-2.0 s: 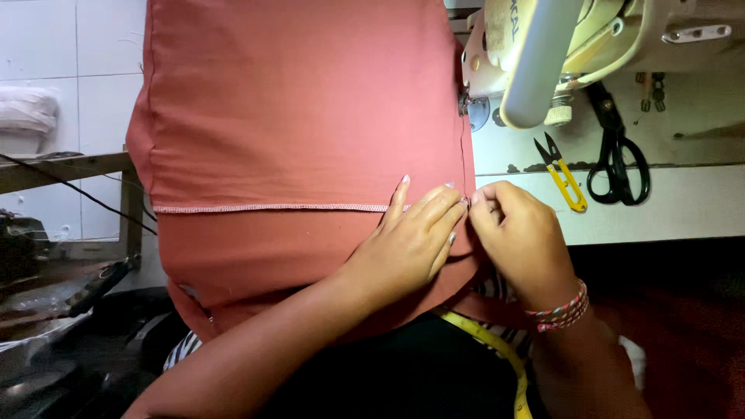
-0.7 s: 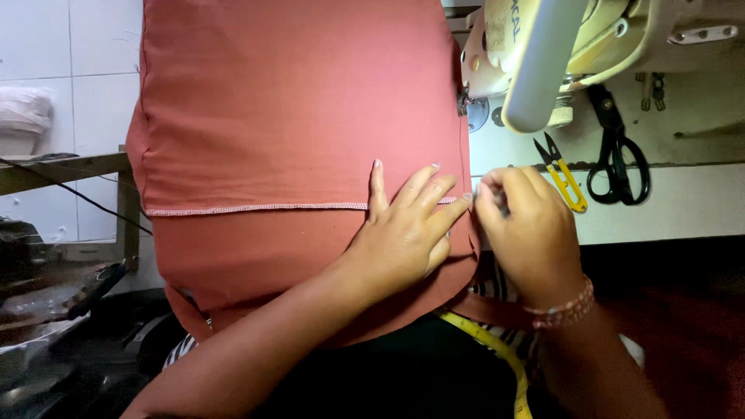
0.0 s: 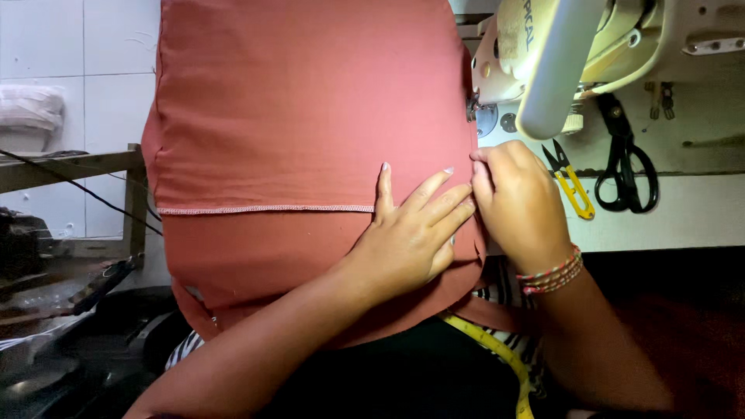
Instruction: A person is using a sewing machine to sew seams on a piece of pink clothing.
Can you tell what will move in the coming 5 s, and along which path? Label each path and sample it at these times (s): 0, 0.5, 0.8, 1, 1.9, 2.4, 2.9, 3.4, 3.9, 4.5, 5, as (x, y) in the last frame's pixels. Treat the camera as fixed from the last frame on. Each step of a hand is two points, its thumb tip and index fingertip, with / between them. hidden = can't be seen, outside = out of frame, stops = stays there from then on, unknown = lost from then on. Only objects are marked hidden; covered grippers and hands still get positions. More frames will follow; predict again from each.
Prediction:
pink garment: (317, 170) (318, 171) (318, 169) (320, 167) (313, 158) (312, 160) (313, 163) (312, 160) (310, 156) (313, 155) (318, 169)
left hand: (445, 236)/(474, 202) (446, 239)/(473, 202) (447, 234)/(473, 198) (448, 229)/(472, 193) (447, 182)/(469, 155) (442, 183)/(469, 153) (447, 184)/(470, 151) (442, 193)/(467, 159) (441, 178)/(465, 144) (403, 172)/(427, 144) (185, 213)/(179, 195)
right hand: (476, 163)/(478, 158) (484, 186)/(476, 171) (485, 182)/(476, 167) (486, 174)/(478, 158) (470, 177)/(490, 166) (477, 179)/(493, 155) (489, 181)/(493, 162) (485, 187)/(482, 173) (481, 170)/(478, 155) (464, 185)/(454, 172) (359, 286)/(364, 284)

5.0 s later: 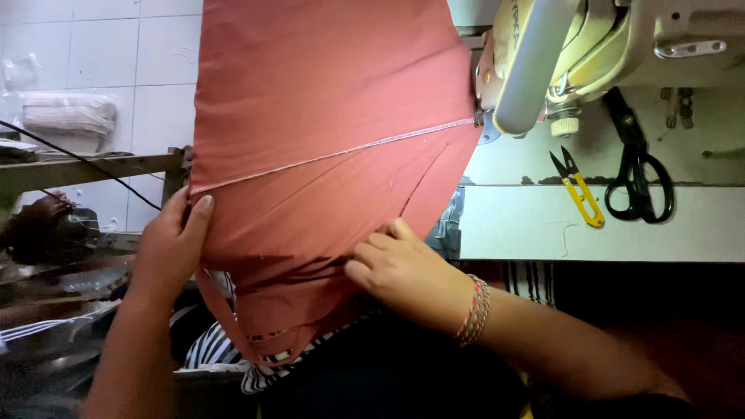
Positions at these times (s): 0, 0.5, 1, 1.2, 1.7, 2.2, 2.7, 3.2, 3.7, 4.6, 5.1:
pink garment: (326, 165) (330, 181) (334, 171) (333, 172) (331, 172) (321, 168) (321, 170) (319, 169) (319, 169) (319, 168) (316, 162)
left hand: (205, 201)/(202, 186) (122, 77)/(110, 109) (162, 115)/(155, 131) (166, 116)/(163, 122) (176, 112)/(172, 104) (478, 267)/(484, 226) (454, 275)/(476, 237) (447, 283)/(470, 238) (449, 283)/(464, 236) (452, 262)/(454, 253) (450, 255)/(460, 240)
right hand: (357, 276)/(363, 274) (578, 320)/(567, 320) (469, 208)/(458, 204) (433, 197)/(439, 198) (514, 366)/(522, 372) (443, 293)/(440, 310) (495, 202)/(491, 197) (486, 170)/(482, 176) (478, 214)/(469, 216) (487, 179)/(491, 173) (481, 174)/(487, 173)

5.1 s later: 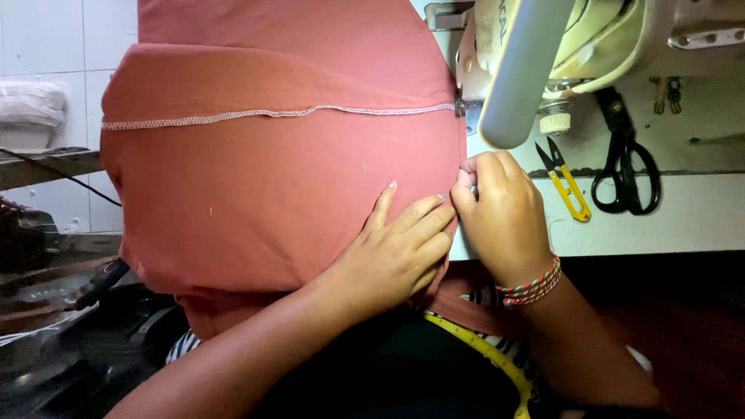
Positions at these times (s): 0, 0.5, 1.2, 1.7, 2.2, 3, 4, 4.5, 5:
left hand: (435, 259)/(446, 244) (434, 243)/(440, 228) (434, 223)/(446, 205) (440, 205)/(445, 187) (438, 187)/(449, 159) (367, 176)/(377, 133) (413, 288)/(430, 240) (422, 291)/(437, 236) (428, 293)/(442, 240)
right hand: (466, 170)/(472, 168) (463, 156)/(466, 154) (479, 178)/(465, 164) (471, 166)/(463, 147) (455, 244)/(486, 271) (405, 306)/(409, 328) (451, 212)/(441, 213) (453, 216)/(442, 211) (453, 218)/(457, 215)

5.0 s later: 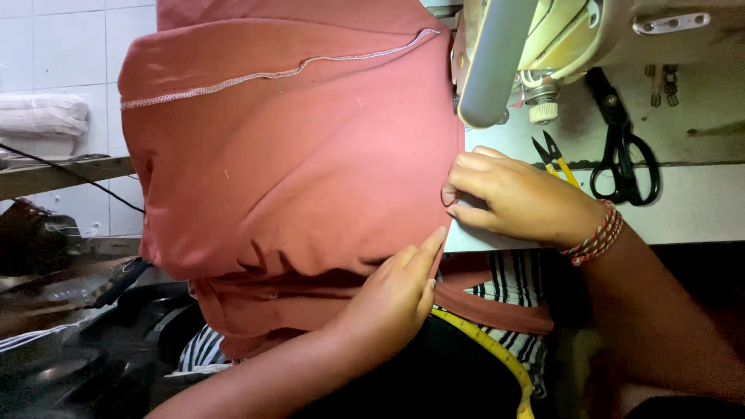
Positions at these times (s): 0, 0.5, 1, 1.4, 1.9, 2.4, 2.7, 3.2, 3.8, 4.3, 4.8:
pink garment: (293, 161) (290, 158) (291, 156) (292, 155) (289, 148) (289, 145) (290, 148) (312, 181) (298, 163) stops
left hand: (429, 283)/(442, 231) (433, 258)/(431, 248) (431, 254)/(443, 236) (435, 249)/(444, 231) (442, 213)/(450, 197) (432, 188)/(452, 164) (430, 183)/(450, 165) (325, 172)/(318, 130) (388, 183)/(403, 166) (418, 286)/(433, 239) (423, 289)/(434, 238)
right hand: (452, 209)/(456, 207) (457, 147)/(473, 137) (475, 174)/(460, 160) (475, 186)/(458, 165) (470, 167)/(456, 148) (404, 289)/(406, 293) (351, 275)/(338, 296) (498, 342)/(477, 346) (396, 328)/(413, 344) (442, 283)/(456, 287) (453, 207)/(440, 207)

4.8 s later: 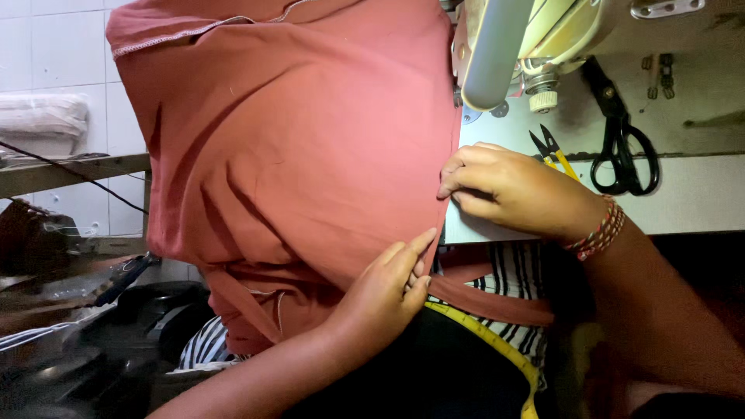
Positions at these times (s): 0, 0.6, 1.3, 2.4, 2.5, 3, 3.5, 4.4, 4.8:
left hand: (424, 281)/(434, 230) (424, 284)/(443, 228) (437, 245)/(439, 236) (444, 210)/(452, 193) (445, 201)/(452, 186) (430, 161)/(441, 151) (461, 243)/(464, 214) (431, 278)/(441, 227) (435, 280)/(446, 223)
right hand: (454, 199)/(441, 199) (448, 200)/(453, 197) (462, 144)/(467, 140) (479, 171)/(466, 150) (482, 170)/(469, 148) (440, 264)/(444, 278) (416, 299)/(424, 305) (459, 198)/(451, 197) (457, 203)/(465, 199)

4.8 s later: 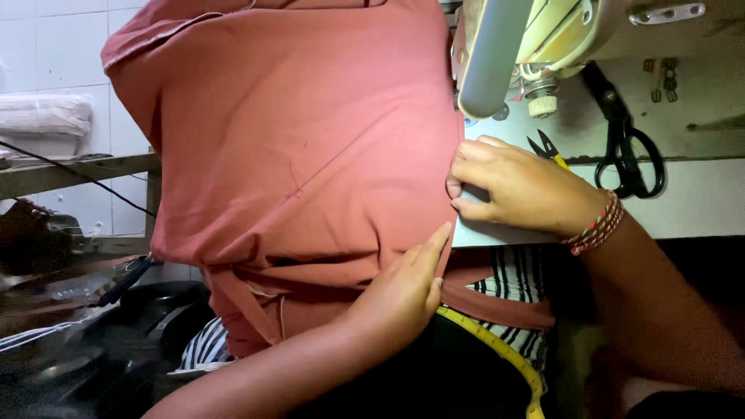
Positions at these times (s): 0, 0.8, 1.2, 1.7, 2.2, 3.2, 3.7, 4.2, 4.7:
pink garment: (299, 156) (301, 153) (301, 151) (300, 144) (299, 142) (311, 170) (306, 160) (297, 162) (298, 163)
left hand: (435, 282)/(446, 225) (438, 248)/(444, 234) (440, 242)/(447, 225) (443, 198)/(445, 188) (435, 167)/(452, 147) (319, 133)/(330, 98) (381, 155)/(399, 123) (433, 273)/(450, 236) (432, 278)/(444, 220)
right hand: (458, 206)/(465, 201) (473, 174)/(461, 161) (474, 187)/(460, 167) (475, 170)/(463, 154) (363, 282)/(354, 284) (454, 319)/(432, 286) (414, 324)/(427, 329) (431, 338)/(436, 325) (461, 180)/(439, 180)

